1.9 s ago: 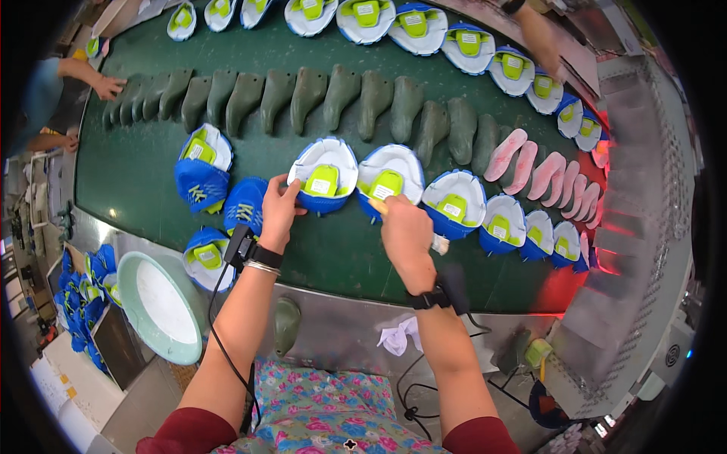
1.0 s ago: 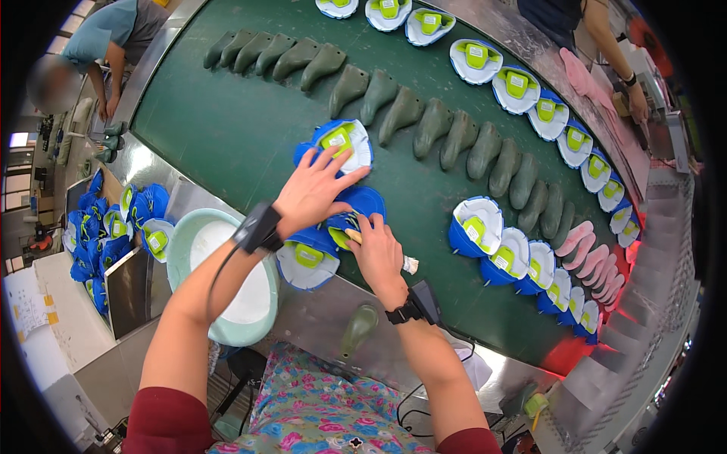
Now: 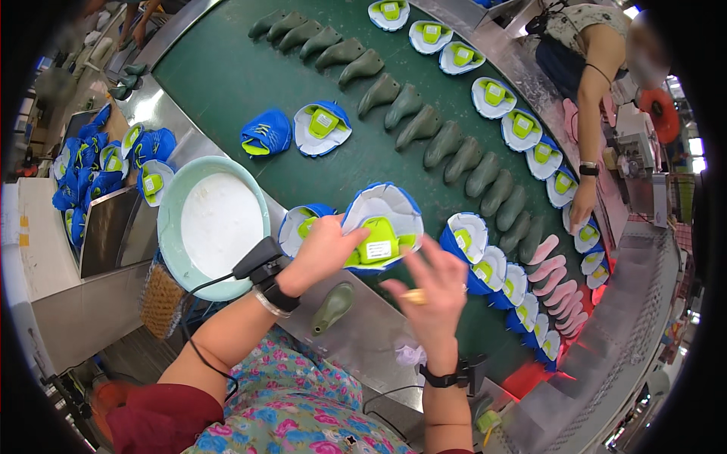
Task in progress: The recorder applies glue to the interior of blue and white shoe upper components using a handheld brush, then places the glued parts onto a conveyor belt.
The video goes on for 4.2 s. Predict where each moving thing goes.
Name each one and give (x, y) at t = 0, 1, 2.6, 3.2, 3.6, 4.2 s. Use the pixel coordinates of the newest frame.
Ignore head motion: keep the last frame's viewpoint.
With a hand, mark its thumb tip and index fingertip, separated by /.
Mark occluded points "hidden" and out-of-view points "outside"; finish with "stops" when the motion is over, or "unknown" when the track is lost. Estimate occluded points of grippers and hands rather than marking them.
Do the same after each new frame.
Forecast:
wooden-handled glue brush: (416, 296) (238, 231) (192, 225) (350, 313) (434, 332) (346, 271)
blue and white shoe upper: (382, 227) (181, 368) (174, 242) (256, 258) (431, 212) (431, 212)
blue and white shoe upper: (302, 228) (302, 228) (302, 228) (302, 228) (302, 228) (339, 223)
left hand: (364, 235)/(364, 228) (181, 374)/(195, 354) (165, 233)/(180, 225) (238, 245)/(258, 235) (385, 233)/(378, 212) (312, 243)/(322, 232)
right hand: (406, 274)/(418, 252) (232, 233)/(240, 229) (183, 229)/(185, 223) (355, 298)/(356, 309) (444, 315)/(429, 322) (376, 210)/(351, 214)

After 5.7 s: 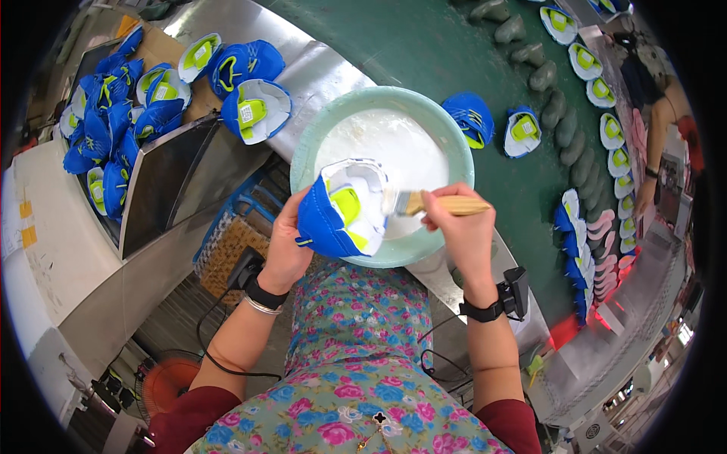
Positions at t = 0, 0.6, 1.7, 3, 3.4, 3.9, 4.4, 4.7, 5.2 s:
wooden-handled glue brush: (434, 204) (502, 234) (566, 279) (406, 181) (377, 178) (389, 229) (427, 202) (477, 208) (566, 273)
blue and white shoe upper: (343, 209) (384, 240) (545, 193) stops
blue and white shoe upper: (521, 132) (521, 132) (521, 132) (338, 359) (296, 218) (306, 187) (323, 225) (413, 268) (517, 171)
left hand: (324, 223)/(318, 186) (364, 224)/(377, 204) (498, 134)/(508, 109) (328, 376)/(335, 339) (280, 240)/(277, 199) (284, 203)/(283, 173) (288, 197)/(321, 183) (382, 221)/(418, 218) (498, 183)/(490, 156)
right hand: (423, 198)/(426, 197) (496, 233)/(498, 228) (572, 265)/(567, 265) (394, 179)/(398, 176) (374, 178)/(378, 162) (379, 215)/(386, 223) (421, 192)/(424, 185) (464, 209)/(467, 203) (577, 261)/(568, 270)

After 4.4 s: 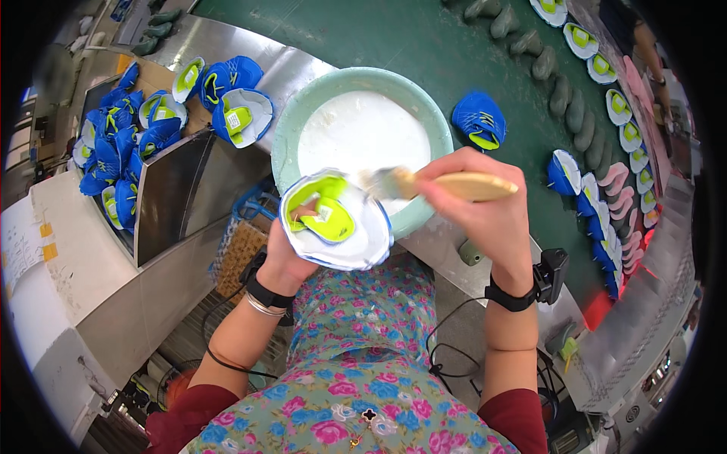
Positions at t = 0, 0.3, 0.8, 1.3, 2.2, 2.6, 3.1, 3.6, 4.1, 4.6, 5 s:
wooden-handled glue brush: (437, 185) (490, 187) (593, 256) (529, 188) (465, 172) (363, 156) (355, 146) (381, 165) (417, 141) (567, 222) (556, 193)
blue and white shoe upper: (335, 220) (426, 256) (529, 152) (543, 150) stops
blue and white shoe upper: (479, 119) (479, 119) (479, 119) (485, 121) (364, 322) (275, 265) (279, 178) (277, 160) (382, 207) (500, 110) (515, 92)
left hand: (300, 196)/(333, 180) (395, 212)/(433, 207) (515, 168)/(505, 140) (474, 149)/(477, 109) (355, 330)/(353, 280) (269, 295)/(271, 242) (271, 194)/(277, 165) (263, 176)/(264, 150) (365, 199)/(380, 212) (476, 122)/(462, 101) (447, 123)/(442, 114)
right hand: (430, 176)/(433, 168) (476, 189)/(480, 183) (604, 242)/(595, 252) (525, 182)/(519, 178) (431, 154)/(424, 147) (359, 161)/(363, 151) (349, 146)/(355, 140) (369, 158)/(381, 162) (405, 148)/(406, 136) (573, 213)/(569, 220) (566, 180)/(559, 187)

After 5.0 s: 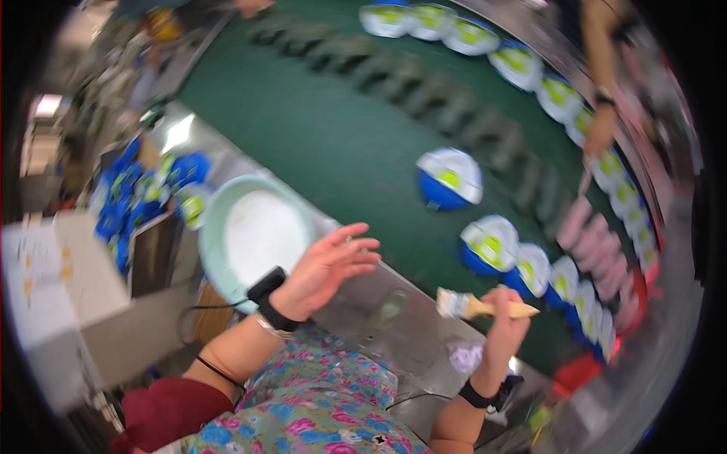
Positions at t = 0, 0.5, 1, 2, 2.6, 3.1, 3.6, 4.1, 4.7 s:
wooden-handled glue brush: (485, 306) (299, 228) (162, 251) (244, 251) (268, 274) (219, 239) (333, 204) (441, 170) (190, 158)
blue and white shoe upper: (194, 205) (217, 198) (182, 212) (239, 261) (236, 238) (248, 280) (300, 173) (438, 157) (447, 164)
blue and white shoe upper: hidden (189, 166) (189, 166) (189, 166) (189, 166) (189, 166) (189, 166) (198, 161) (299, 90)
left hand: (354, 240)/(362, 223) (211, 203)/(205, 200) (178, 250)/(179, 212) (222, 260)/(236, 236) (217, 245)/(222, 218) (238, 246)/(258, 252) (285, 184)/(294, 145) (195, 179)/(191, 154) (178, 114)/(182, 105)
right hand: (501, 291)/(492, 299) (284, 218)/(287, 222) (155, 250)/(159, 227) (242, 254)/(245, 240) (260, 268)/(268, 270) (212, 248)/(214, 243) (302, 208)/(322, 199) (428, 181)/(439, 172) (188, 159)/(188, 145)

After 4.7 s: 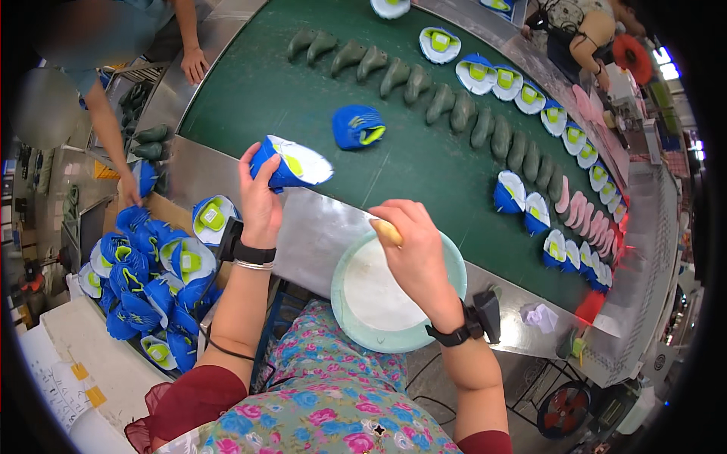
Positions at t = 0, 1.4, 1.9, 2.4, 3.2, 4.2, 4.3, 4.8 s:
wooden-handled glue brush: (386, 232) (360, 337) (373, 345) (414, 300) (442, 330) (491, 216) (488, 212) (475, 181)
blue and white shoe upper: (358, 127) (358, 127) (358, 127) (358, 127) (358, 127) (358, 127) (358, 127) (379, 129)
blue and white shoe upper: (290, 163) (347, 291) (311, 324) (338, 310) (386, 276) (458, 198) (459, 196) (483, 179)
left hand: (275, 161)/(261, 145) (291, 290)/(313, 246) (295, 338)/(311, 302) (322, 310)/(334, 284) (367, 281)/(375, 251) (444, 204)/(456, 178) (447, 202)/(458, 176) (387, 147)/(375, 117)
right hand: (376, 232)/(377, 215) (340, 338)/(354, 327) (357, 339)/(362, 329) (408, 301)/(416, 294) (437, 325)/(439, 324) (477, 221)/(475, 219) (472, 216)/(471, 212) (462, 184)/(468, 175)

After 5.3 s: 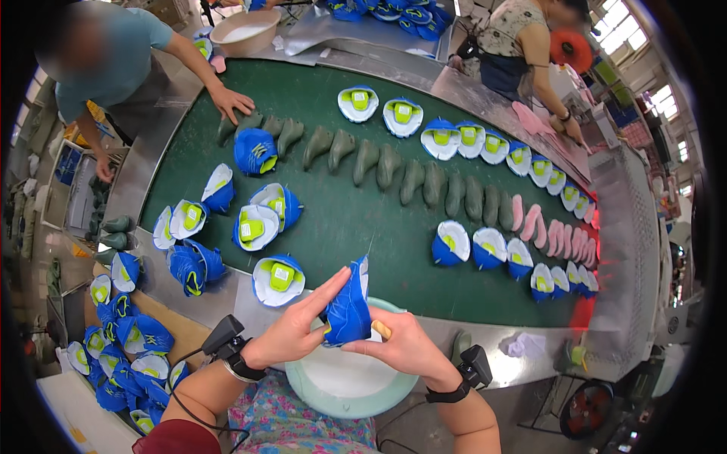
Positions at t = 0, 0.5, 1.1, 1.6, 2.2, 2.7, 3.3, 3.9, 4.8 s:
wooden-handled glue brush: (381, 329) (391, 370) (372, 374) (390, 397) (380, 347) (384, 291) (384, 243) (277, 379) (332, 368)
blue and white shoe upper: (346, 304) (261, 439) (329, 374) (342, 353) (335, 363) (352, 274) (409, 231) stops
blue and white shoe upper: (278, 280) (278, 280) (278, 280) (278, 280) (278, 280) (278, 280) (296, 248) (242, 334) (284, 363)
left hand: (328, 331)/(346, 274) (253, 439)/(273, 432) (311, 366)/(319, 345) (318, 358)/(320, 330) (323, 346)/(333, 349) (330, 276)/(340, 241) (280, 239)/(283, 222) (256, 358)/(250, 296) (267, 359)/(278, 339)
right hand: (348, 348)/(353, 325) (390, 371)/(390, 367) (365, 381)/(369, 368) (380, 393)/(383, 393) (368, 352)/(370, 347) (360, 295)/(360, 287) (369, 251)/(376, 231) (264, 377)/(259, 359) (330, 367)/(335, 355)

